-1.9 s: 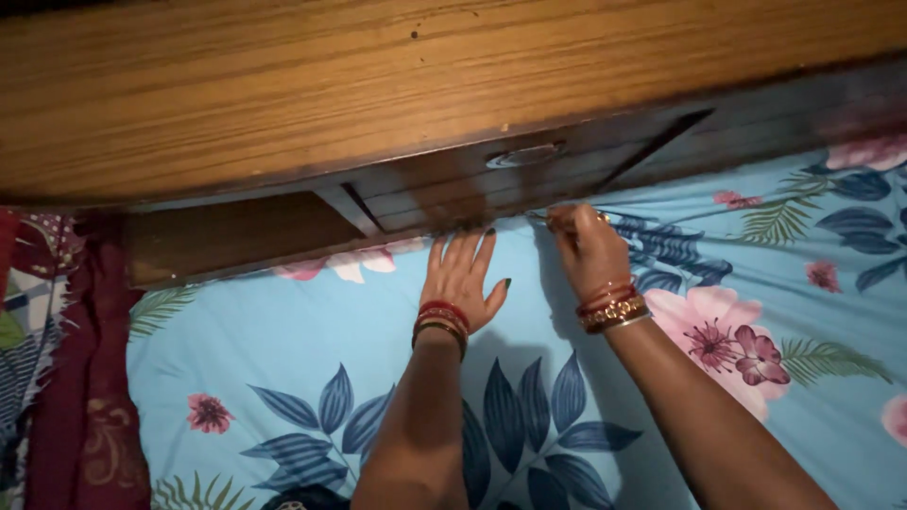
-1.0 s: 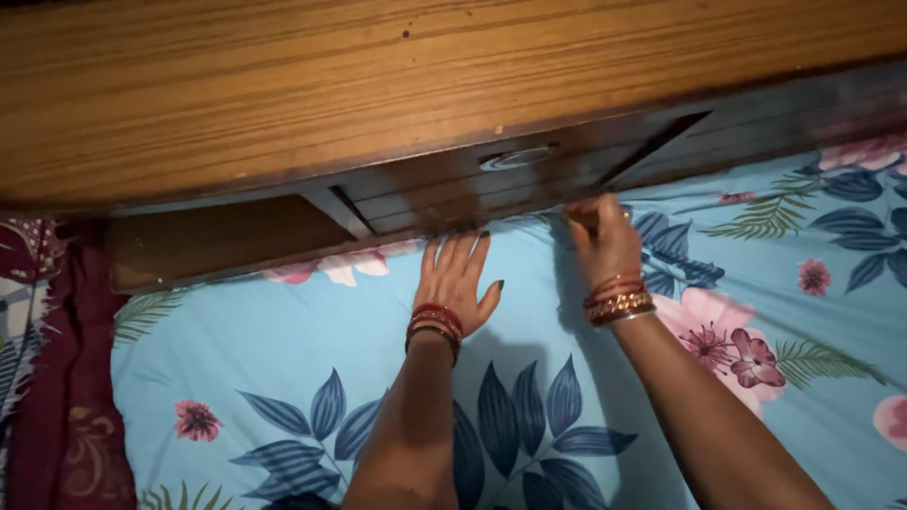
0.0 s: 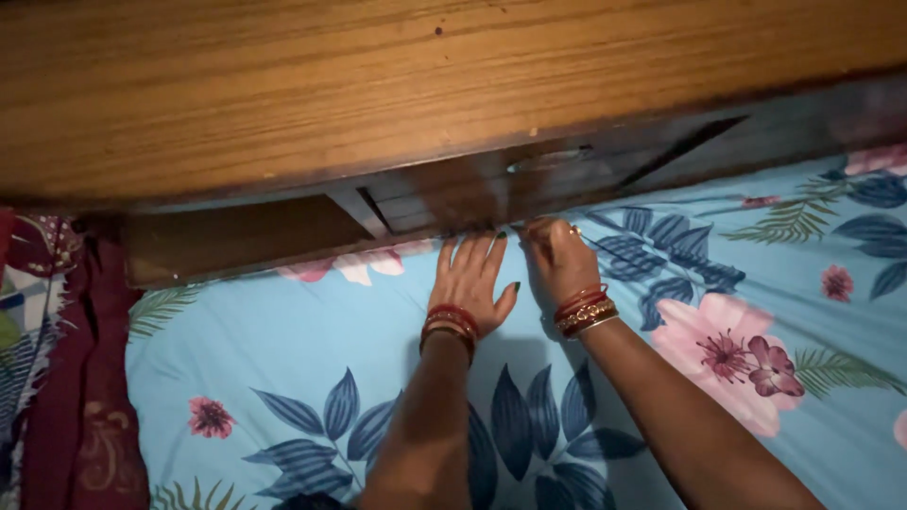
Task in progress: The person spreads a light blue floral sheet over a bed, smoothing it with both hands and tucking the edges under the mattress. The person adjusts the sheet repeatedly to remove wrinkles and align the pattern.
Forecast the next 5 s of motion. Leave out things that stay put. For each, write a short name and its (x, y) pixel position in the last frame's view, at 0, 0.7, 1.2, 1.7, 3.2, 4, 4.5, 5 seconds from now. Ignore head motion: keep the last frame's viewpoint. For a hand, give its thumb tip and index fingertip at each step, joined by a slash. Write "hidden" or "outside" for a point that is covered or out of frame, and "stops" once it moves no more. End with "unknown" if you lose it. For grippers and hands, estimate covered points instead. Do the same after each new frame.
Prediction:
light blue floral bedsheet: (530, 363) (527, 362) (526, 366) (519, 362) (516, 365) (511, 363) (516, 363) (518, 367)
left hand: (510, 287)/(498, 236) (504, 283)/(481, 235) (479, 284)/(445, 234) (462, 284)/(432, 238) (449, 290)/(423, 246) (451, 279)/(435, 239) (453, 281)/(425, 238) (454, 280)/(427, 241)
right hand: (531, 240)/(541, 230) (509, 243)/(513, 233) (518, 238)/(527, 224) (490, 242)/(498, 232) (436, 250)/(438, 237) (462, 245)/(464, 234) (447, 247)/(451, 237) (484, 241)/(491, 230)

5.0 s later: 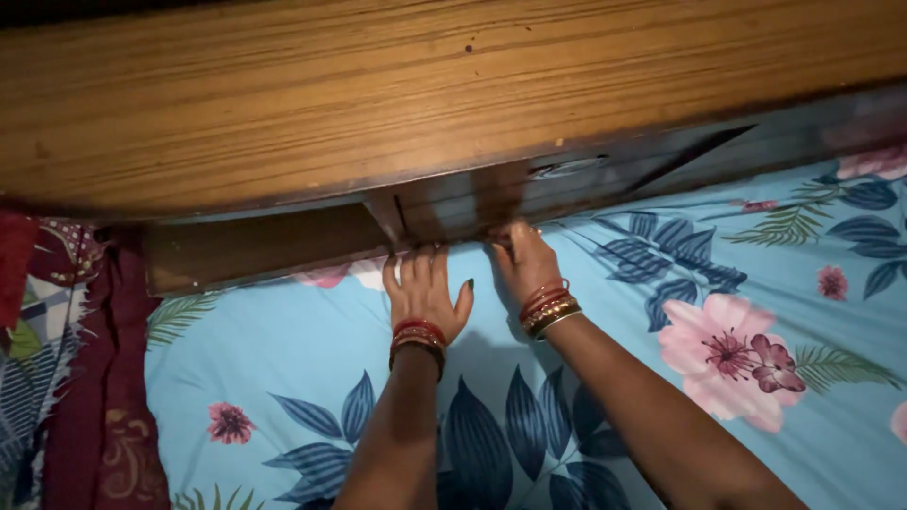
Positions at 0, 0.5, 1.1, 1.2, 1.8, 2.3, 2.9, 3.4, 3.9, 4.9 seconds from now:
right hand: (494, 247)/(501, 236) (492, 250)/(497, 237) (550, 240)/(558, 232) (544, 242)/(550, 235) (584, 234)/(592, 221) (625, 227)/(633, 214) (618, 220)/(629, 206) (677, 214)/(687, 204) (667, 203)/(686, 190) (602, 225)/(614, 218)

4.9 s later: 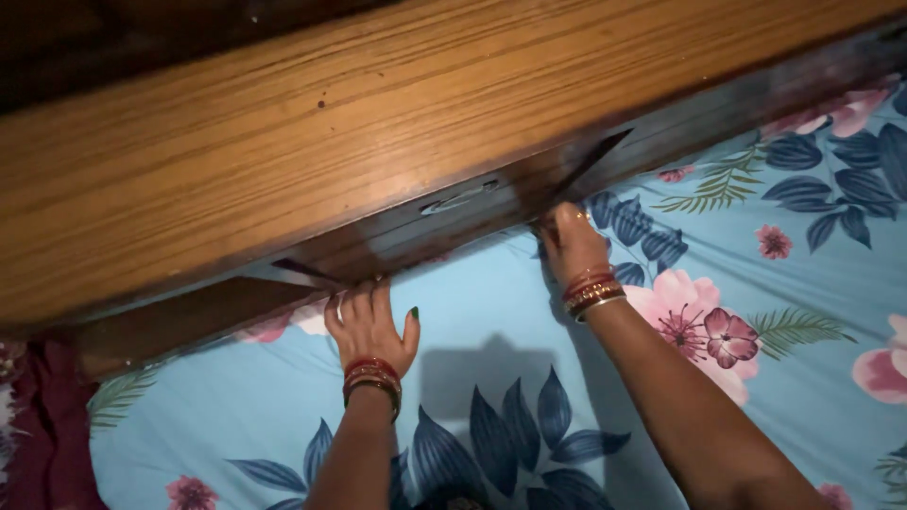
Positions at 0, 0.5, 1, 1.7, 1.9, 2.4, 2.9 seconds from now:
light blue floral bedsheet: (493, 377) (489, 379) (489, 379) (484, 384) (485, 384) (484, 382) (479, 411)
left hand: (410, 316)/(380, 280) (412, 316)/(381, 281) (411, 315)/(381, 279) (409, 314)/(377, 279) (409, 314)/(378, 280) (410, 313)/(377, 278) (325, 355)/(292, 313)
right hand: (541, 229)/(551, 220) (513, 247)/(518, 235) (511, 238)/(510, 225) (443, 274)/(444, 263) (435, 268)/(444, 257) (415, 278)/(420, 265) (382, 302)/(381, 287)

